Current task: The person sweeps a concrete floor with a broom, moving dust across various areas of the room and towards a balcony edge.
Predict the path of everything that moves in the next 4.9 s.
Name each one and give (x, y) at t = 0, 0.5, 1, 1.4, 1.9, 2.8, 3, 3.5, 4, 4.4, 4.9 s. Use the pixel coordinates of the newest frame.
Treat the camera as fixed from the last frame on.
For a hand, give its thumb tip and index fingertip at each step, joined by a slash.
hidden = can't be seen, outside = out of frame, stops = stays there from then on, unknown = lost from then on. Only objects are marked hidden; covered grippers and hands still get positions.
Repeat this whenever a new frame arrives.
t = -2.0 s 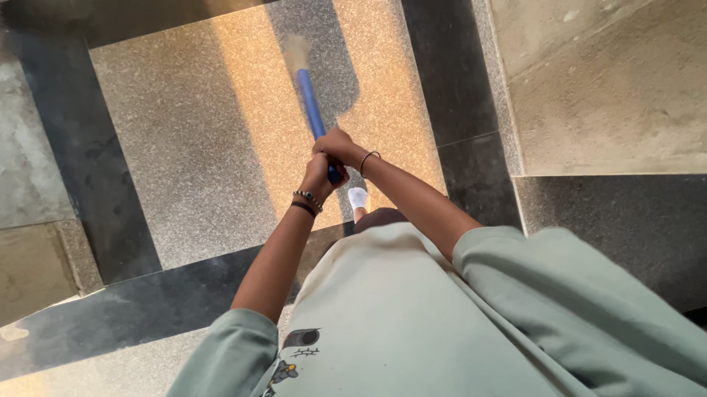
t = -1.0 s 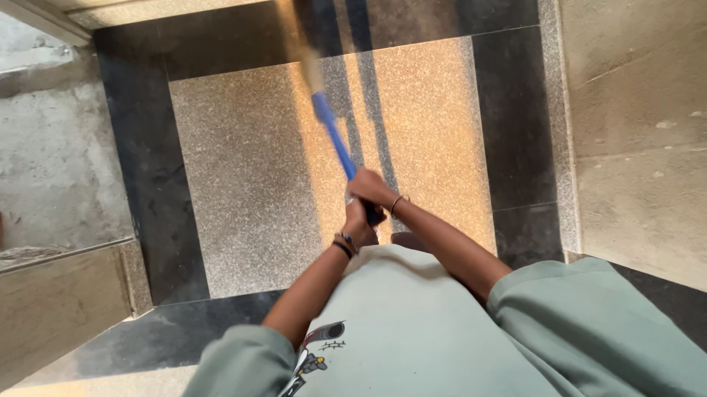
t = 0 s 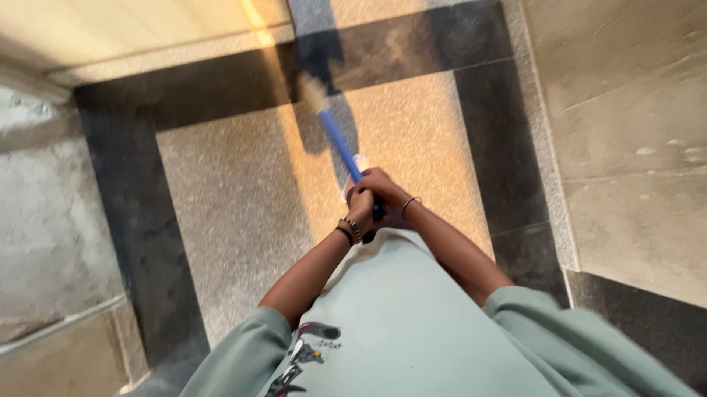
blue-handled grass broom: (335, 135) (364, 71) (406, 83) outside outside outside outside outside outside outside outside
left hand: (373, 189)/(379, 196) (371, 122)/(375, 117) (359, 93)/(350, 97) (339, 36)/(339, 39) (360, 11)/(354, 15) outside outside outside outside outside outside
right hand: (355, 189)/(357, 186) (361, 118)/(365, 109) (357, 85)/(354, 95) (331, 26)/(334, 32) outside outside outside outside outside outside outside

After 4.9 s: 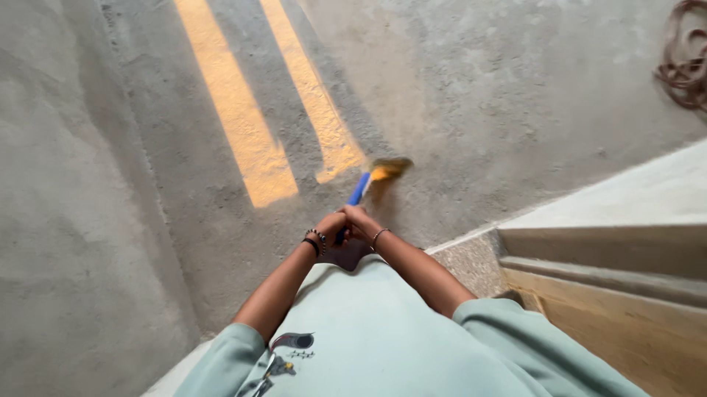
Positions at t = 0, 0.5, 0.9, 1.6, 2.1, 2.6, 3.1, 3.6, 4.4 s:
blue-handled grass broom: (359, 190) (352, 119) (420, 142) (401, 54) (460, 82) outside (534, 55) outside (571, 3)
left hand: (349, 224)/(350, 226) (347, 174)/(349, 173) (381, 167)/(378, 169) (392, 109)/(391, 112) (425, 102)/(423, 106) (455, 31)/(456, 33) (484, 54)/(481, 54) (495, 9)/(498, 9) (537, 10)/(537, 14)
right hand: (334, 211)/(336, 219) (336, 159)/(339, 150) (379, 152)/(389, 153) (380, 96)/(395, 94) (423, 90)/(429, 97) (442, 23)/(445, 27) (490, 40)/(485, 45) (485, 1)/(483, 8) (530, 1)/(524, 11)

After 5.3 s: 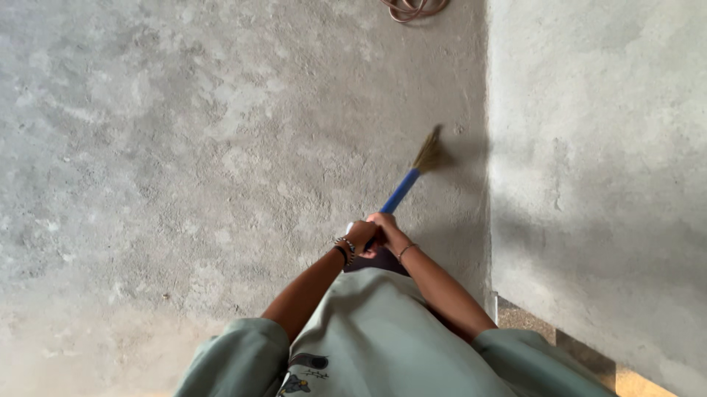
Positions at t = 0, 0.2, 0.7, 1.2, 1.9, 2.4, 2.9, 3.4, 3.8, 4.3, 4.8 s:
blue-handled grass broom: (402, 189) (353, 170) (299, 122) (344, 107) (329, 48) (274, 37) outside outside outside outside outside
left hand: (377, 231)/(377, 238) (353, 230)/(353, 235) (341, 190)/(345, 196) (337, 161)/(339, 168) (338, 123)/(340, 130) (302, 94)/(301, 92) (281, 51)/(283, 55) (270, 37)/(267, 38) (251, 8)/(252, 9) outside outside
right hand: (363, 217)/(365, 222) (334, 222)/(341, 224) (318, 185)/(326, 185) (321, 149)/(329, 158) (319, 111)/(327, 117) (270, 91)/(276, 94) (263, 50)/(270, 56) (256, 38)/(263, 41) (229, 29)/(236, 28) outside outside

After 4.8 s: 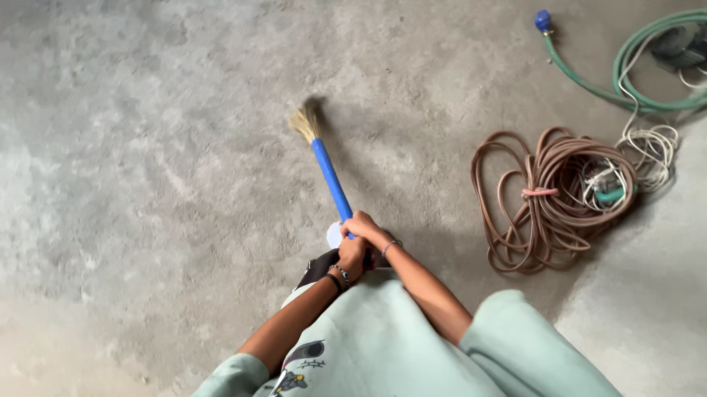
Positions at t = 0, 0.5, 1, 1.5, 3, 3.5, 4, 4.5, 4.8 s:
blue-handled grass broom: (329, 174) (438, 144) (327, 92) (456, 74) outside outside outside outside outside
left hand: (367, 243)/(368, 245) (410, 194)/(407, 199) (381, 155)/(382, 157) (421, 118)/(423, 123) (356, 40)/(360, 46) (391, 13)/(388, 21) outside outside outside
right hand: (344, 234)/(349, 233) (397, 175)/(401, 181) (356, 154)/(359, 154) (411, 117)/(415, 123) (335, 36)/(338, 41) (381, 1)/(384, 7) outside outside outside

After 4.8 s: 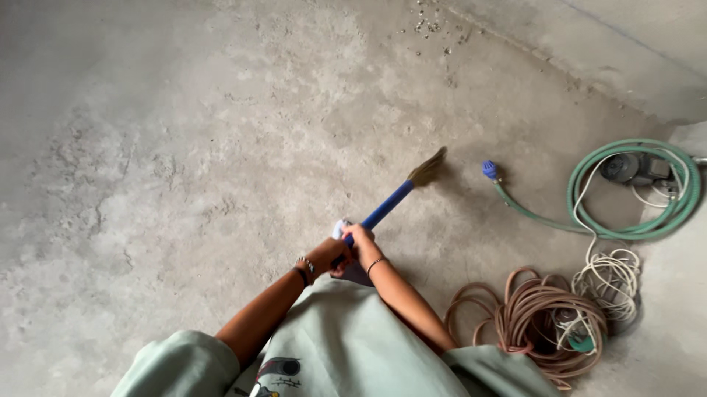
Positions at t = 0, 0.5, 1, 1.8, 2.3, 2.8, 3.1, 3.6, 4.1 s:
blue-handled grass broom: (390, 204) (295, 165) (428, 127) (328, 49) (413, 62) outside outside outside outside
left hand: (349, 257)/(346, 259) (334, 243)/(336, 244) (398, 198)/(398, 198) (374, 150)/(372, 147) (396, 110)/(395, 110) (385, 64)/(385, 65) (424, 46)/(425, 46) outside outside
right hand: (341, 223)/(346, 232) (307, 230)/(310, 231) (388, 174)/(389, 177) (340, 131)/(342, 134) (377, 94)/(381, 95) (349, 63)/(352, 65) (393, 37)/(398, 40) outside outside

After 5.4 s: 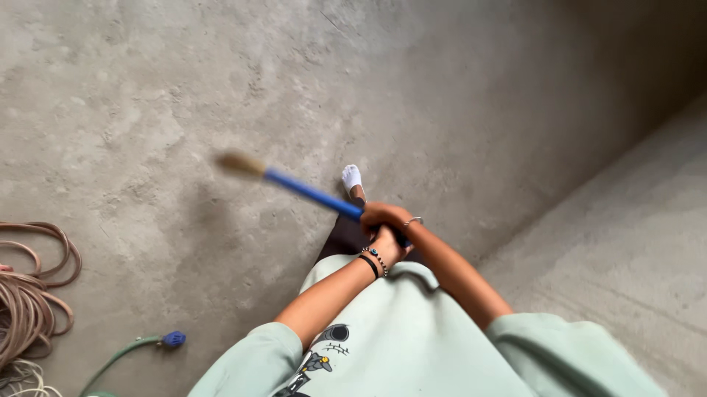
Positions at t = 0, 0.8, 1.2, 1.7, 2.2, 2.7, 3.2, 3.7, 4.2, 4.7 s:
blue-handled grass broom: (309, 193) (354, 62) (295, 114) outside (253, 32) outside outside outside outside outside
left hand: (393, 217)/(403, 219) (404, 146)/(407, 149) (368, 108)/(377, 112) (370, 64)/(374, 62) (330, 20)/(342, 27) outside outside outside outside outside
right hand: (371, 233)/(375, 235) (371, 128)/(374, 132) (349, 129)/(354, 130) (343, 57)/(346, 62) (317, 43)/(321, 46) outside (290, 1)/(295, 3) outside outside outside

